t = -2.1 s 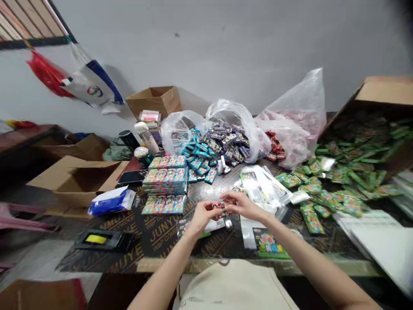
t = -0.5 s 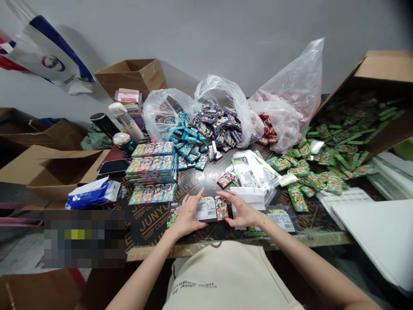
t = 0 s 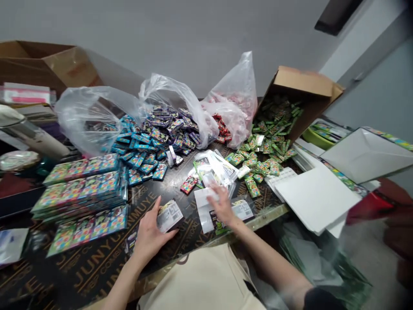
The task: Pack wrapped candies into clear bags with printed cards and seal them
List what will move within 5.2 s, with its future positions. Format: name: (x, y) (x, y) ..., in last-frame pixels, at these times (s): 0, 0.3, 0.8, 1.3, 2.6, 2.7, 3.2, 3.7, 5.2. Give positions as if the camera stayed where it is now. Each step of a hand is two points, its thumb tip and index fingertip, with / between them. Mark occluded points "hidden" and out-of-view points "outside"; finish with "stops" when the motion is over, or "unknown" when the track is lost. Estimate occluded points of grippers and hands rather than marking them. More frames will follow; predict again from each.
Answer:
clear bag with printed card: (156, 226) (150, 230) (133, 243) (133, 243) (145, 237) (145, 236) (166, 235) (166, 237) (175, 233)
green wrapped candy: (252, 187) (252, 181) (180, 233) (186, 256) (179, 218) (176, 214) hidden hidden hidden
left hand: (174, 226)/(160, 198) (172, 226)/(164, 204) (178, 218)/(181, 215) (181, 241)/(182, 244) (166, 244)/(157, 206) (166, 240)/(157, 204) (160, 211)/(167, 208) (165, 206)/(166, 204) (170, 209)/(182, 202)
right hand: (208, 197)/(209, 182) (248, 186)/(258, 173) (187, 214)/(183, 206) (185, 238)/(185, 241) (184, 231)/(175, 202) (181, 229)/(173, 200) (175, 194)/(179, 187) (181, 199)/(181, 196) (216, 188)/(214, 189)

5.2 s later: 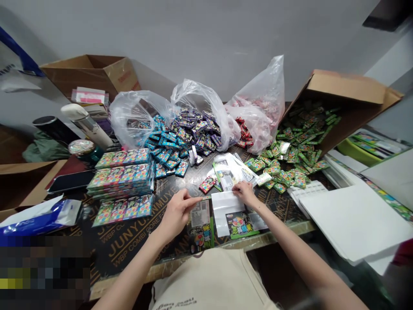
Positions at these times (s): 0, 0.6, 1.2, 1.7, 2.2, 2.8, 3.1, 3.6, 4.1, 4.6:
clear bag with printed card: (202, 226) (202, 226) (196, 228) (193, 232) (189, 222) (181, 220) (191, 218) (188, 232) (185, 235) (183, 236)
left hand: (194, 203)/(204, 199) (194, 203)/(204, 199) (194, 203)/(195, 206) (197, 204)/(196, 206) (184, 200)/(183, 196) (193, 240)/(200, 221) (189, 203)/(188, 189) (189, 208)/(190, 202) (187, 212)/(186, 209) (191, 209)/(187, 208)
right hand: (234, 191)/(232, 192) (223, 193)/(224, 195) (220, 184)/(221, 186) (195, 200)/(200, 198) (212, 186)/(211, 184) (218, 200)/(217, 204) (216, 192)/(215, 186) (203, 202)/(200, 195) (188, 197)/(194, 197) (184, 207)/(192, 204)

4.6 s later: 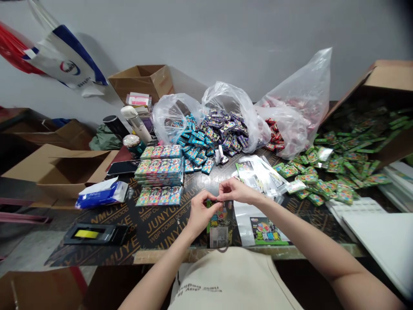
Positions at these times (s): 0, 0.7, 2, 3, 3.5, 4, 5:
clear bag with printed card: (219, 225) (161, 195) stops
clear bag with printed card: hidden (260, 175) (218, 211) (216, 218) (226, 202) (230, 219) (232, 219)
left hand: (221, 203)/(217, 202) (181, 207)/(181, 194) (220, 208)/(228, 202) (214, 201)/(209, 215) (222, 212)/(222, 207) (220, 200)/(224, 198) (226, 196)/(227, 195)
right hand: (216, 200)/(222, 199) (247, 181)/(255, 171) (223, 198)/(230, 180) (221, 194)/(220, 196) (229, 199)/(225, 191) (235, 187)/(230, 185) (239, 194)/(235, 191)

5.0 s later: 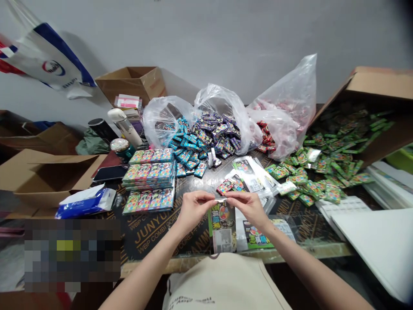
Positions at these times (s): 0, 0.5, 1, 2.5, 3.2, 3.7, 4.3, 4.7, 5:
clear bag with printed card: (222, 226) (224, 229) (206, 219) (183, 221) (188, 221) (182, 216) (184, 231) (177, 231) (177, 231)
blue wrapped candy: (237, 183) (237, 183) (237, 183) (214, 201) (216, 212) (203, 203) hidden hidden hidden
purple wrapped candy: hidden hidden hidden hidden hidden hidden (216, 153) (200, 196) (209, 209)
left hand: (216, 202)/(217, 201) (217, 208)/(218, 210) (187, 200)/(186, 199) (201, 228)/(194, 195) (203, 234)/(198, 196) (200, 224)/(186, 190) (200, 240)/(201, 204) (194, 196)/(200, 198) (205, 203)/(206, 211)
right hand: (230, 200)/(226, 196) (231, 202)/(226, 204) (222, 234)/(218, 220) (220, 213)/(216, 190) (221, 228)/(216, 191) (217, 211)/(213, 189) (212, 156)/(217, 144) (210, 199)/(212, 182) (215, 224)/(215, 190)

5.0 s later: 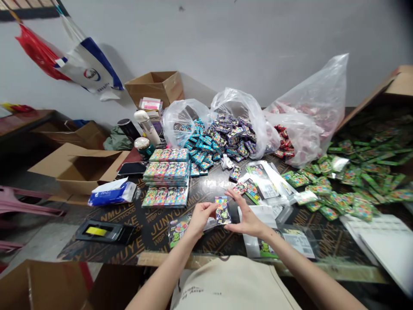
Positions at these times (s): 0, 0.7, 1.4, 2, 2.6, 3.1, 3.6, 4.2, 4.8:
clear bag with printed card: (190, 227) (190, 227) (194, 224) (205, 218) (207, 221) (202, 225) (205, 221) (212, 215) (210, 219)
purple wrapped candy: (223, 210) (218, 219) (232, 206) hidden hidden hidden hidden hidden hidden
red wrapped candy: (239, 189) (239, 189) (239, 189) (239, 189) (239, 189) (227, 207) (235, 209) hidden hidden
green wrapped candy: hidden hidden hidden hidden hidden hidden hidden (304, 176) (272, 182)
left hand: (219, 204)/(220, 212) (223, 223)/(223, 212) (211, 239)/(209, 204) (218, 225)/(210, 193) (219, 229)/(220, 203) (227, 205)/(223, 199) (215, 233)/(214, 201) (220, 222)/(215, 194) (228, 219)/(224, 200)
right hand: (228, 226)/(230, 191) (235, 212)/(231, 187) (234, 218)/(232, 194) (230, 224)/(233, 197) (239, 195)/(245, 175) (232, 221)/(228, 192) (238, 222)/(237, 196) (247, 209)/(246, 190) (269, 193)/(273, 169)

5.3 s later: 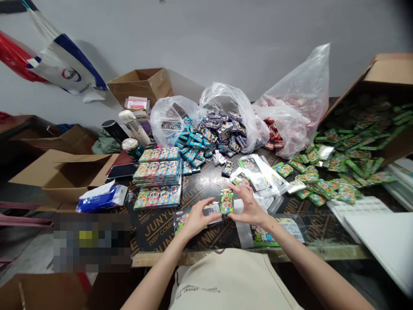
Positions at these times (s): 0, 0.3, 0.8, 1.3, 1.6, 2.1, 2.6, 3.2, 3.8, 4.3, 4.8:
clear bag with printed card: (197, 219) (197, 217) (215, 212) (221, 222) (221, 222) (223, 223) (224, 224) (233, 219) (225, 213) (228, 218) (228, 219)
left hand: (220, 218)/(216, 201) (207, 230)/(206, 198) (214, 201)/(208, 190) (212, 195)/(214, 195) (216, 198)/(216, 198) (219, 197)/(216, 197) (221, 200)/(219, 201) (222, 203)/(231, 199) (213, 199)/(212, 196) (218, 203)/(219, 202) (219, 204)/(219, 203)
right hand: (231, 214)/(229, 187) (231, 222)/(227, 195) (228, 187)/(231, 176) (231, 189)/(230, 182) (230, 193)/(227, 193) (227, 197)/(225, 195) (230, 197)/(225, 198) (282, 183)/(282, 171) (277, 195)/(275, 191) (255, 199)/(254, 198) (254, 201)/(256, 201)

